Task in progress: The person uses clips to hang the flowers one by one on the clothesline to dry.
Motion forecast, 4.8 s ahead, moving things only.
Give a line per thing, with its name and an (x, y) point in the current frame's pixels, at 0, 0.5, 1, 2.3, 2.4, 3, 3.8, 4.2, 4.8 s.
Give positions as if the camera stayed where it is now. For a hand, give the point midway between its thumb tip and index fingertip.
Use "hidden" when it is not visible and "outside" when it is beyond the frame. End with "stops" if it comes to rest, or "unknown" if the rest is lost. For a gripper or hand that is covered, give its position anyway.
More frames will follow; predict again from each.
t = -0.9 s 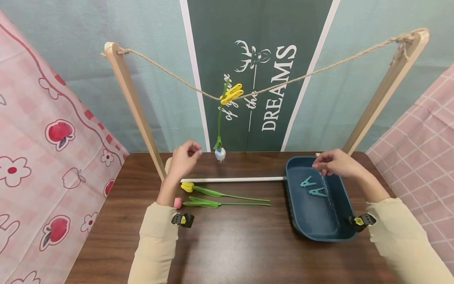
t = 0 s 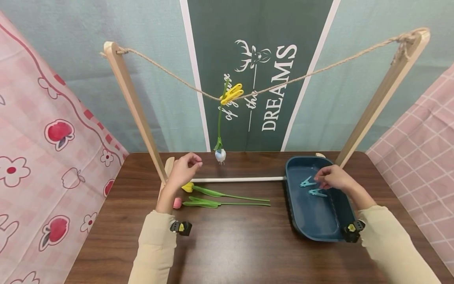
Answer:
light blue clothespin: (307, 182) (307, 182) (307, 182) (309, 185) (309, 185) (310, 183) (308, 177) (304, 176) (283, 174)
left hand: (204, 164) (204, 167) (204, 169) (205, 174) (205, 174) (205, 175) (208, 179) (211, 180) (222, 182)
right hand: (323, 181) (324, 182) (323, 181) (323, 183) (324, 183) (323, 180) (322, 174) (316, 172) (295, 169)

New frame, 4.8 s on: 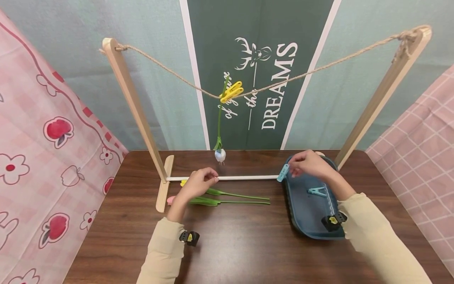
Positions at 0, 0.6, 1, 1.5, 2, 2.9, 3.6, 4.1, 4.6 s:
light blue clothespin: (283, 173) (267, 174) (259, 175) (254, 176) (252, 176) (248, 171) (247, 171) (246, 173) (247, 175)
left hand: (222, 180) (236, 182) (246, 183) (253, 186) (253, 186) (247, 178) stops
right hand: (295, 168) (278, 168) (270, 170) (264, 172) (262, 173) (263, 174) (262, 174) (262, 170) (262, 174)

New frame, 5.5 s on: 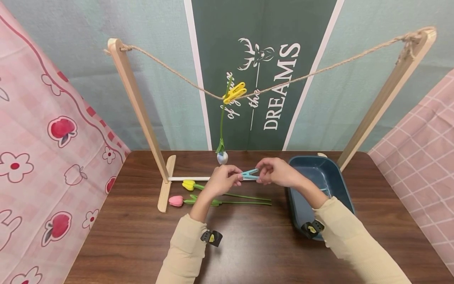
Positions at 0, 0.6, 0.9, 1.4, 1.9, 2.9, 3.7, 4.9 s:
light blue clothespin: (249, 174) (250, 174) (251, 174) (253, 173) (255, 173) (259, 176) stops
left hand: (247, 177) (247, 177) (247, 177) (243, 175) (235, 177) (236, 197) (237, 203) (232, 204)
right hand: (262, 177) (263, 176) (265, 176) (268, 175) (270, 175) (273, 177) stops

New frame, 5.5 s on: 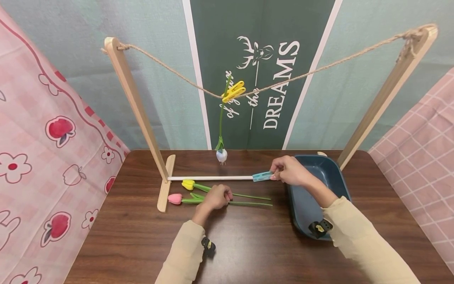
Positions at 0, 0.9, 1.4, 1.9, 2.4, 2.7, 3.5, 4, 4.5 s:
light blue clothespin: (262, 176) (268, 174) (270, 174) stops
pink tulip with green stem: (221, 202) (218, 196) (216, 194) (215, 188) (218, 182) (218, 179) (222, 174) (226, 171) (229, 165)
left hand: (231, 203) (226, 196) (224, 194) (223, 187) (224, 180) (225, 177) (227, 172) (231, 168) (235, 163)
right hand: (278, 177) (284, 176) (286, 175) (286, 175) (286, 175) stops

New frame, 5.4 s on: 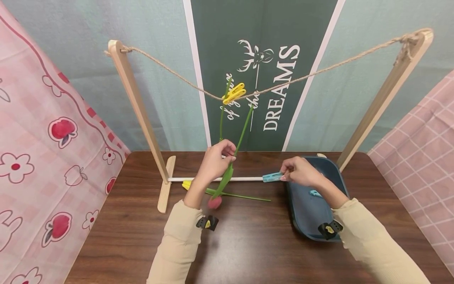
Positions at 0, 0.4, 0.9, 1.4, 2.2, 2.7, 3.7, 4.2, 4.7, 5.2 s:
light blue clothespin: (272, 177) (273, 177) (273, 177) (273, 178) (274, 177) (275, 178) (274, 172) (275, 164) (274, 157) (276, 148)
pink tulip with green stem: (233, 159) (234, 157) (235, 153) (237, 148) (238, 140) (240, 137) stops
left hand: (239, 155) (240, 152) (240, 149) (243, 144) (243, 136) (245, 134) stops
right hand: (289, 178) (289, 178) (289, 179) (290, 178) (291, 178) (291, 179) (294, 173) (292, 166) (291, 158) (293, 148)

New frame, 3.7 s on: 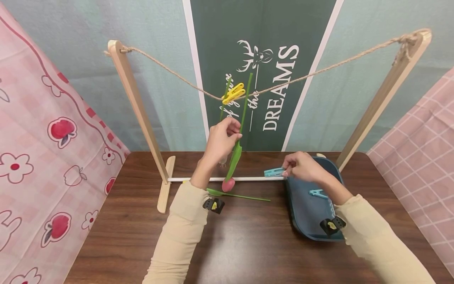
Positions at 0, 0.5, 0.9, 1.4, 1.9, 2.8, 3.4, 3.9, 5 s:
light blue clothespin: (274, 172) (274, 164) (273, 157) (276, 148) (276, 140) (273, 125) (270, 118) (268, 107) (263, 90)
right hand: (293, 173) (291, 166) (291, 157) (293, 147) (293, 139) (292, 124) (289, 115) (288, 103) (283, 84)

